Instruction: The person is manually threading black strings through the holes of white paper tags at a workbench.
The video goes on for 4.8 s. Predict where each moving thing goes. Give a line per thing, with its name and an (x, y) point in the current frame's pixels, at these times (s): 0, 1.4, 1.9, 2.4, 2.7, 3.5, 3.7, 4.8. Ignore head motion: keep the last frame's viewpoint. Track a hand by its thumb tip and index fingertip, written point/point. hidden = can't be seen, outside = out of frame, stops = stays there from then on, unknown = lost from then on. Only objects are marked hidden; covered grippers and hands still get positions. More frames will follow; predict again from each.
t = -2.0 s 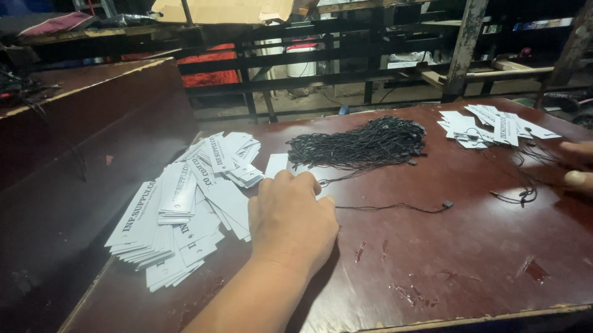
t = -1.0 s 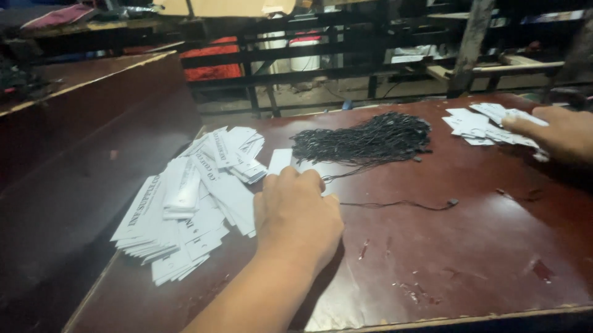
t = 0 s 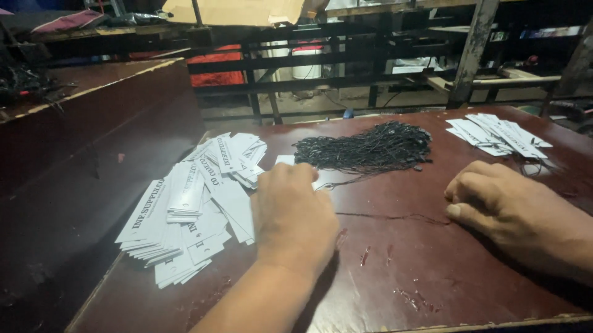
black string with plastic fastener: (398, 216) (382, 203) (379, 198) (372, 200) (371, 199) (364, 191) (367, 198) (372, 202)
white printed paper tag: (226, 154) (226, 154) (226, 154) (226, 154) (226, 154) (226, 154) (226, 154) (260, 121)
left hand: (316, 193)/(315, 179) (305, 187)/(313, 198) (305, 178)/(299, 198) (303, 182)/(302, 195) (303, 183)/(302, 197) (357, 174)/(355, 197) (368, 180)/(364, 208) (253, 154)/(255, 150)
right hand: (448, 209)/(452, 209) (452, 172)/(456, 192) (444, 175)/(445, 191) (440, 178)/(439, 191) (442, 177)/(439, 192) (373, 196)/(371, 195) (374, 197)/(370, 195) (380, 179)/(383, 191)

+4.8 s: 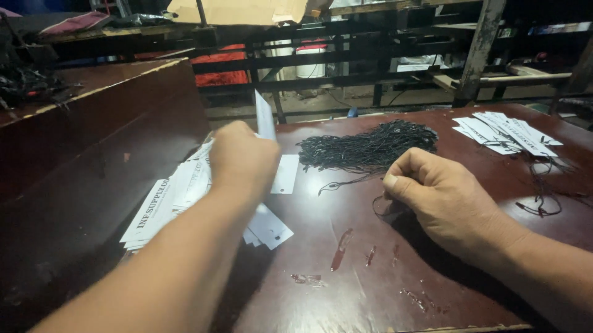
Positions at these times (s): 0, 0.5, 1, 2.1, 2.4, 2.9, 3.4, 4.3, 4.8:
white printed paper tag: (265, 120) (373, 181) (376, 184) (386, 214) (390, 221) (422, 214) (392, 223) (392, 222) (403, 235)
left hand: (258, 154)/(260, 150) (349, 162)/(347, 157) (368, 149)/(359, 152) (393, 174)/(392, 168) (384, 169)/(395, 190) (376, 181)/(377, 195) (373, 173)/(379, 178) (376, 176)/(385, 189) (370, 183)/(371, 197)
right hand: (386, 179)/(389, 191) (398, 175)/(401, 189) (389, 180)/(396, 195) (402, 175)/(401, 186) (397, 178)/(394, 187) (400, 167)/(385, 194) (391, 194)/(371, 183) (385, 182)/(386, 193) (396, 171)/(413, 208)

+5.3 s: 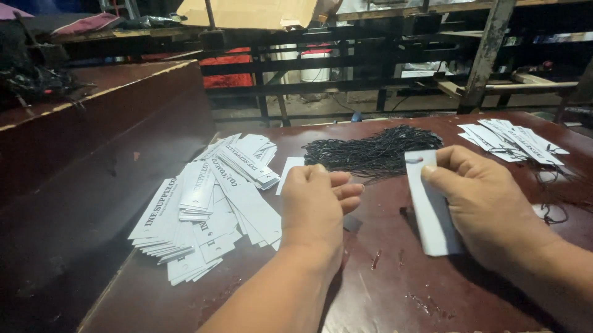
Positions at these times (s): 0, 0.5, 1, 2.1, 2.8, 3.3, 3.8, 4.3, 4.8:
black string with plastic fastener: hidden (401, 188) (461, 199) hidden hidden hidden hidden hidden hidden
white printed paper tag: (432, 203) (516, 206) (526, 161) hidden hidden hidden hidden hidden hidden
black string with plastic fastener: hidden hidden hidden hidden (402, 174) (404, 174) (413, 178) (417, 164) (412, 164)
left hand: (315, 169)/(333, 174) (303, 170)/(309, 168) (409, 205)/(399, 218) (378, 188)/(379, 204) (379, 192)/(380, 210) (381, 194)/(379, 213) (399, 202)/(420, 160) (354, 168)/(362, 173) (336, 177)/(347, 181)
right hand: (422, 169)/(417, 170) (516, 196)/(476, 199) (534, 144)/(530, 161) (462, 165)/(458, 159) (434, 177)/(435, 171) (431, 176)/(447, 181) (414, 193)/(422, 192) (471, 158)/(470, 156) (484, 151)/(481, 150)

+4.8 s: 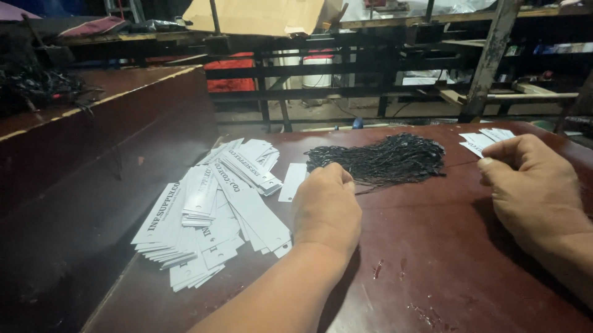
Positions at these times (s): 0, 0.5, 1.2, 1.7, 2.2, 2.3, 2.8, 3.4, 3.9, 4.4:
black string with plastic fastener: (417, 174) (417, 198) (418, 205) (422, 204) (415, 180) (415, 178) (413, 182) (410, 187) (426, 219) (428, 216)
white printed paper tag: (251, 169) (251, 169) (251, 169) (251, 169) (251, 169) (251, 169) (251, 169) (251, 169) (259, 172) (264, 162)
left hand: (340, 184)/(350, 188) (329, 202)/(350, 189) (415, 223)/(416, 161) (440, 219)/(437, 194) (343, 171)/(358, 185) (340, 170)/(351, 193) (418, 203)/(381, 244) (387, 184)/(364, 218) (236, 175)/(266, 170) (237, 162)/(251, 158)
right hand: (486, 161)/(484, 159) (483, 161)/(484, 157) (422, 201)/(427, 205) (425, 190)/(428, 191) (477, 173)/(472, 171) (477, 176)/(471, 175) (414, 215)/(396, 197) (419, 190)/(420, 202) (421, 183)/(421, 197) (421, 184)/(421, 197)

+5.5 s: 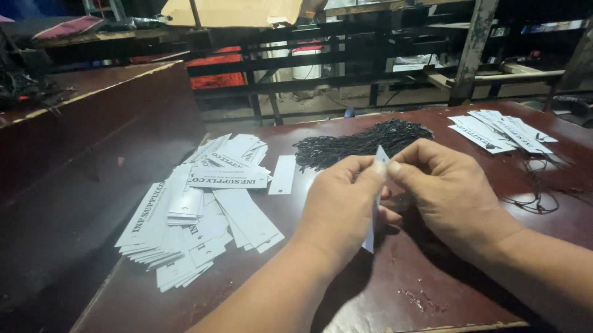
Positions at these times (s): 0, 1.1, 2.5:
white printed paper tag: (374, 199) (387, 232) hidden
left hand: (383, 166)/(395, 172) (374, 180)/(370, 198) (376, 204)/(369, 214)
right hand: (387, 167)/(391, 178) (381, 190)/(382, 203) (491, 110)/(455, 113)

